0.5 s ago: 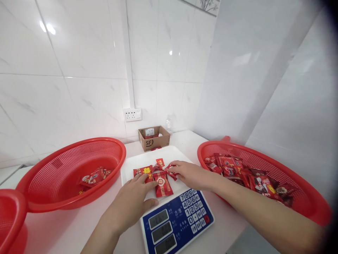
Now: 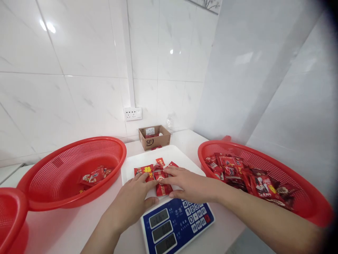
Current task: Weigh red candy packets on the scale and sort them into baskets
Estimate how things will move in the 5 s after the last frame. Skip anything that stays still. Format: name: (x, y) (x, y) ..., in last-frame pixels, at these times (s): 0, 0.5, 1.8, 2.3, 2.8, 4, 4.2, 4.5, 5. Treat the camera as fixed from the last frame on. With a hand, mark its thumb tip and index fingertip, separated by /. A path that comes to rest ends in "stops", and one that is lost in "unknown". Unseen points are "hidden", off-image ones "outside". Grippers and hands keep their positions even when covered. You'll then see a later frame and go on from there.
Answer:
red candy packet: (173, 167) (172, 165) (172, 165) hidden hidden (176, 167) (174, 167) (177, 172) (178, 173)
left hand: (158, 198)/(163, 181) (158, 198)/(161, 180) (161, 200)/(166, 185) (162, 198)/(165, 189) (161, 199)/(165, 190) (162, 197)/(164, 188) (161, 196)/(163, 187) (165, 197)/(164, 182) (168, 200)/(163, 184)
right hand: (170, 197)/(158, 182) (172, 193)/(158, 179) (171, 191)/(161, 183) (162, 165)/(158, 162) (155, 164)/(159, 164) (178, 168)/(168, 162) (174, 166)/(165, 161) (163, 163)/(153, 160) (164, 163)/(153, 163)

